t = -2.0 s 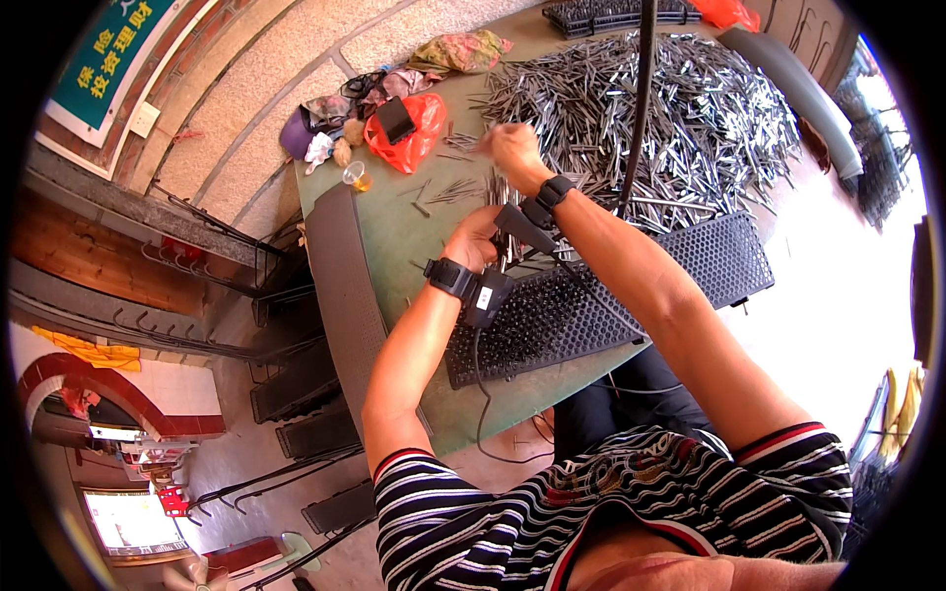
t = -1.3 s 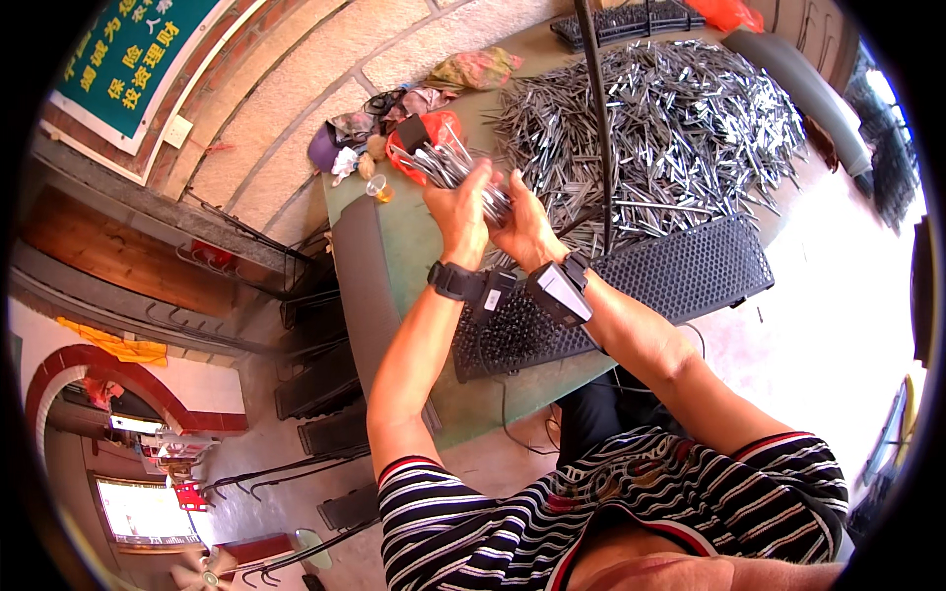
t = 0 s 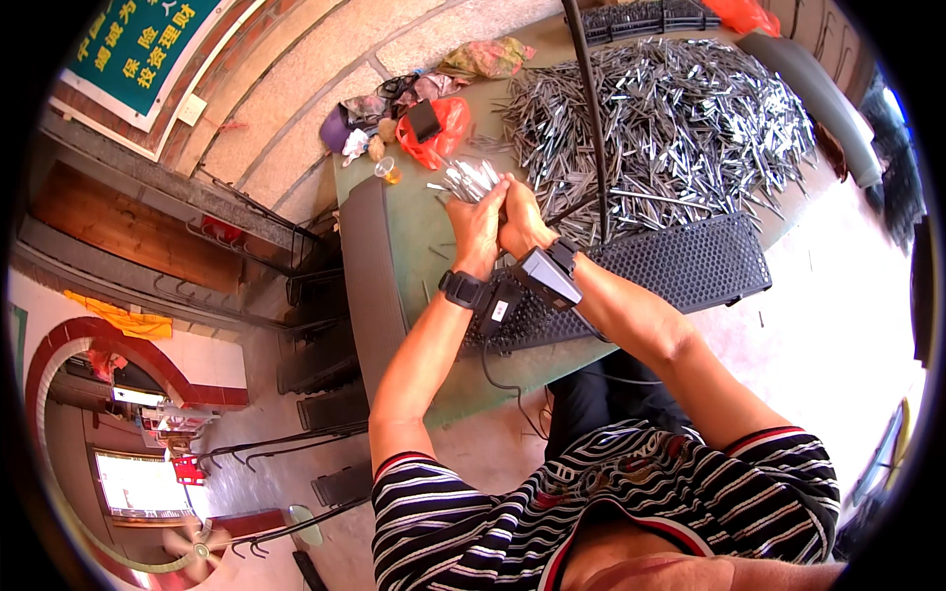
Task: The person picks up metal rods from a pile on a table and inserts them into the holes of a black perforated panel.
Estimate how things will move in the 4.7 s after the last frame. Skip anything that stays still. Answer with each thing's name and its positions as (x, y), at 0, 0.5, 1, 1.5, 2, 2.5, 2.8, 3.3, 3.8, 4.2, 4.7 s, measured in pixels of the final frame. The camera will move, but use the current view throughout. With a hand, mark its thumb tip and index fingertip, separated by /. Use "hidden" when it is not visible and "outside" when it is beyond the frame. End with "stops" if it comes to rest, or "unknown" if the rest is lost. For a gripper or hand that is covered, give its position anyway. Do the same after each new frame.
bundle of metal rods: (473, 185) (511, 303) (587, 403) (444, 376) (450, 377) (453, 379) (453, 378) (451, 380) (446, 378) (465, 395) (564, 380)
single metal rod: hidden hidden hidden hidden hidden hidden hidden hidden hidden (588, 397) (599, 344)
left hand: (505, 182)/(494, 170) (541, 299)/(536, 285) (602, 391)/(609, 377) (447, 368)/(437, 371) (457, 369)/(447, 372) (458, 370)/(447, 373) (460, 371)/(448, 372) (456, 371)/(447, 375) (453, 370)/(445, 375) (483, 388)/(480, 378) (584, 384)/(585, 366)
right hand: (509, 173)/(483, 171) (551, 256)/(528, 280) (549, 380)/(543, 385) (411, 248)/(399, 221) (422, 279)/(417, 277) (494, 239)/(499, 234) (470, 257)/(473, 254) (447, 306)/(463, 304) (429, 254)/(428, 236) (608, 386)/(601, 377) (641, 346)/(629, 340)

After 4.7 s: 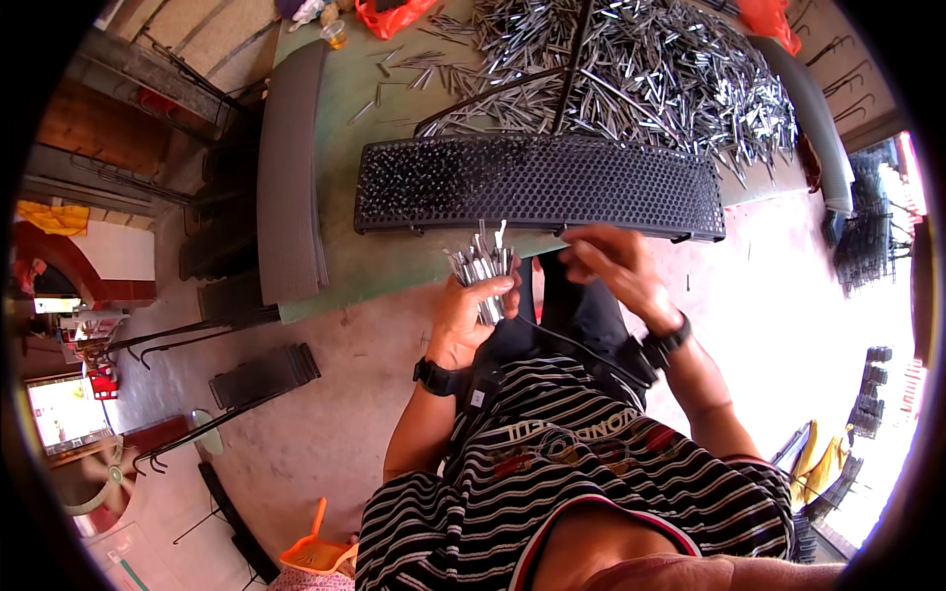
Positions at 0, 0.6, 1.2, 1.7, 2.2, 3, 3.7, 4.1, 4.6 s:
bundle of metal rods: (483, 270) (493, 250) (474, 235) (475, 236) (485, 235) (471, 235) (467, 234) stops
single metal rod: (534, 234) (554, 177) (531, 155) hidden hidden hidden hidden hidden hidden
left hand: (507, 279)/(511, 260) (520, 258)/(517, 238) (495, 235)/(489, 222) (495, 233)/(490, 225) (507, 231)/(499, 221) (497, 226)/(491, 220) (493, 228)/(485, 220) (491, 226)/(483, 216) (487, 235)/(479, 220)
right hand: (582, 247)/(568, 240) (563, 160)/(556, 166) (538, 151)/(542, 145) (528, 158)/(531, 154) (522, 189)/(521, 194) (519, 180)/(521, 174) (515, 169)/(518, 163) (502, 208)/(505, 207) (520, 169)/(521, 161)

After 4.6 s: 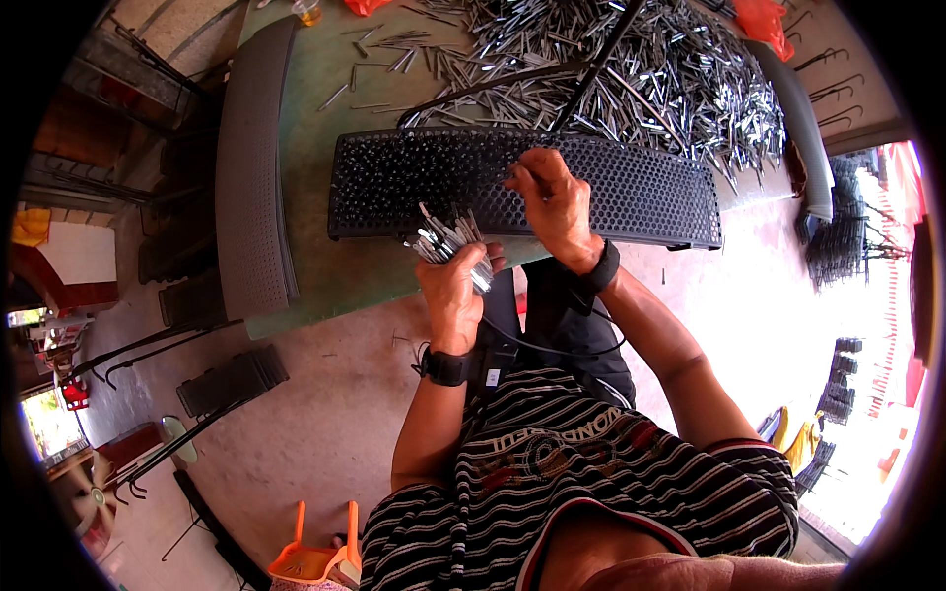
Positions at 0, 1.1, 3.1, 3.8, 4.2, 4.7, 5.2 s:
left hand: (481, 244)/(471, 226) (481, 251)/(472, 239) (471, 254)/(462, 244) (478, 250)/(469, 241) (471, 253)/(461, 244) (488, 248)/(480, 238) (482, 250)/(473, 239)
right hand: (521, 171)/(522, 162) (499, 179)/(501, 167) (492, 191)/(491, 184) (484, 222)/(487, 215) (481, 204)/(482, 192) (491, 234)/(495, 234) (509, 179)/(512, 170)

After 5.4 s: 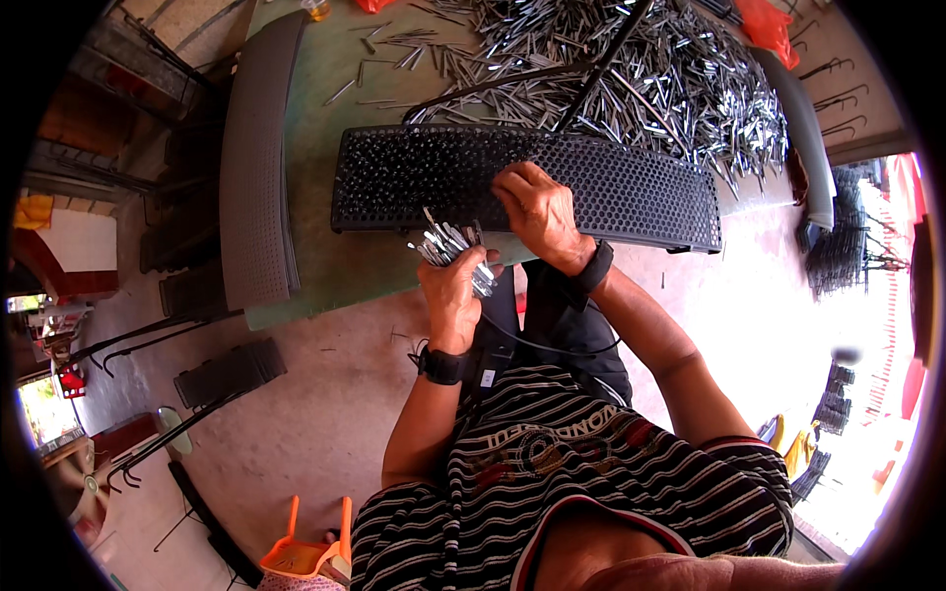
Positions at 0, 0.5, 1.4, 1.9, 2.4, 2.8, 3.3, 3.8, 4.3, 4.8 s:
left hand: (481, 244)/(473, 236) (499, 247)/(488, 233) (486, 246)/(476, 238) (493, 244)/(486, 234) (482, 246)/(471, 234) (492, 244)/(484, 236) (489, 248)/(482, 237) (497, 255)/(487, 243) (492, 259)/(482, 243) (499, 265)/(492, 252)
right hand: (501, 186)/(504, 179) (531, 174)/(535, 164) (528, 166)/(534, 159) (507, 221)/(508, 220) (508, 188)/(510, 181) (495, 221)/(499, 210) (501, 192)/(505, 184) (492, 229)/(496, 222) (499, 198)/(497, 189) (506, 220)/(486, 206)

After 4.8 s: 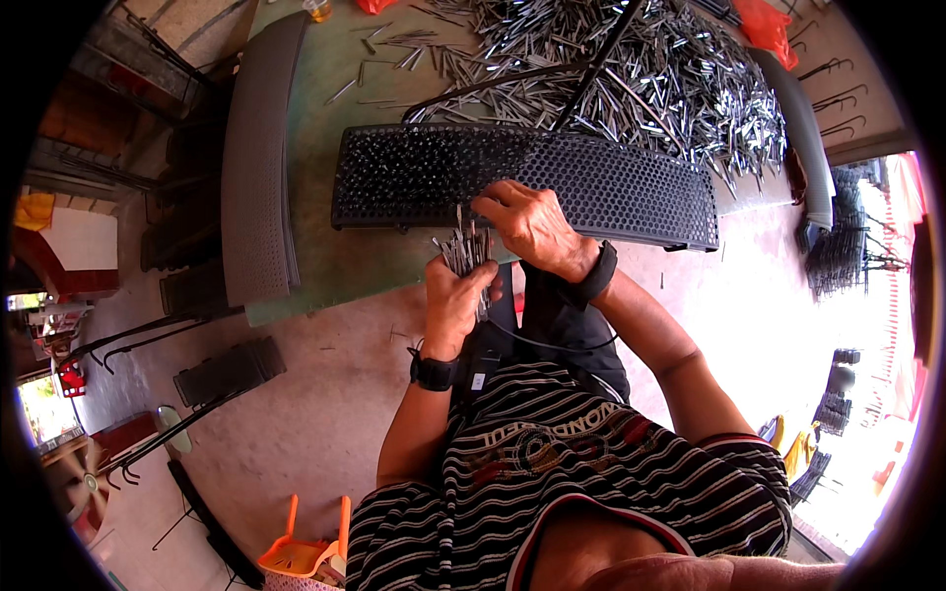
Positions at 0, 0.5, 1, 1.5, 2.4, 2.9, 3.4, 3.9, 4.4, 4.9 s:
left hand: (496, 262)/(490, 249) (503, 274)/(498, 262) (510, 253)/(506, 237) (501, 246)/(494, 233) (494, 243)/(487, 231) (499, 245)/(487, 228) (496, 241)/(487, 229) (501, 239)/(494, 229) (486, 246)/(478, 231) (493, 245)/(485, 231)
right hand: (503, 218)/(484, 203) (495, 207)/(495, 199) (539, 164)/(543, 154) (519, 191)/(519, 185) (503, 190)/(509, 184) (519, 173)/(525, 163) (509, 199)/(511, 191) (500, 225)/(501, 227) (509, 189)/(514, 181) (497, 215)/(504, 208)

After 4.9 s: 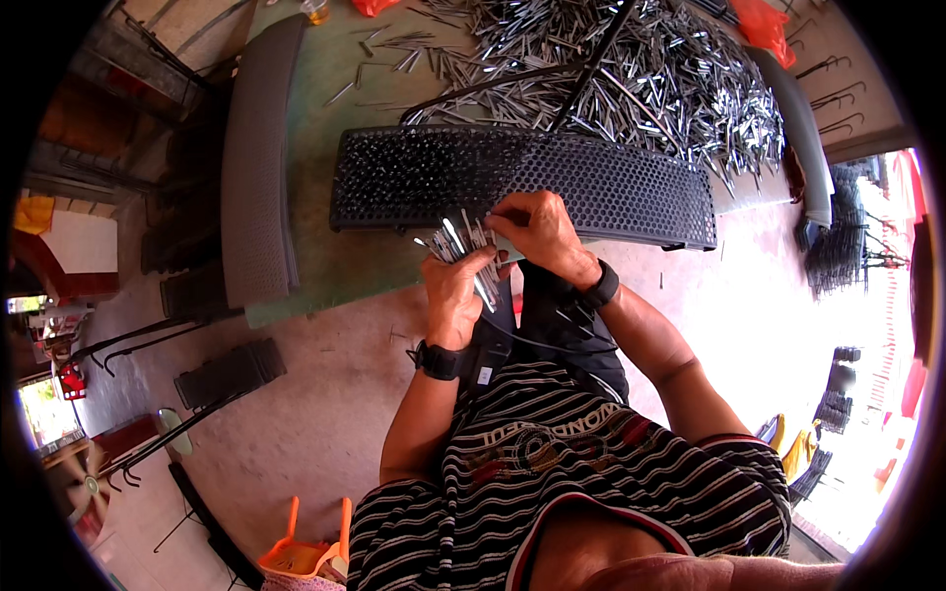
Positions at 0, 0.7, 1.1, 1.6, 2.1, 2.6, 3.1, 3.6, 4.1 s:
bundle of metal rods: (463, 248) (453, 250) (474, 232) (470, 247) (460, 262) (482, 233) (473, 212) (468, 209) (458, 199)
left hand: (492, 245)/(484, 232) (482, 246)/(475, 232) (511, 229)/(492, 202) (497, 244)/(489, 229) (489, 260)/(483, 246) (510, 233)/(503, 217) (503, 217)/(497, 200) (500, 212)/(493, 199) (488, 200)/(479, 193)
right hand: (496, 215)/(503, 209) (497, 210)/(492, 204) (532, 215)/(493, 217) (670, 213)/(670, 197) (696, 210)/(696, 215) (678, 206)/(685, 210) (636, 175)/(649, 152) (513, 183)/(511, 189) (528, 108)/(533, 100)

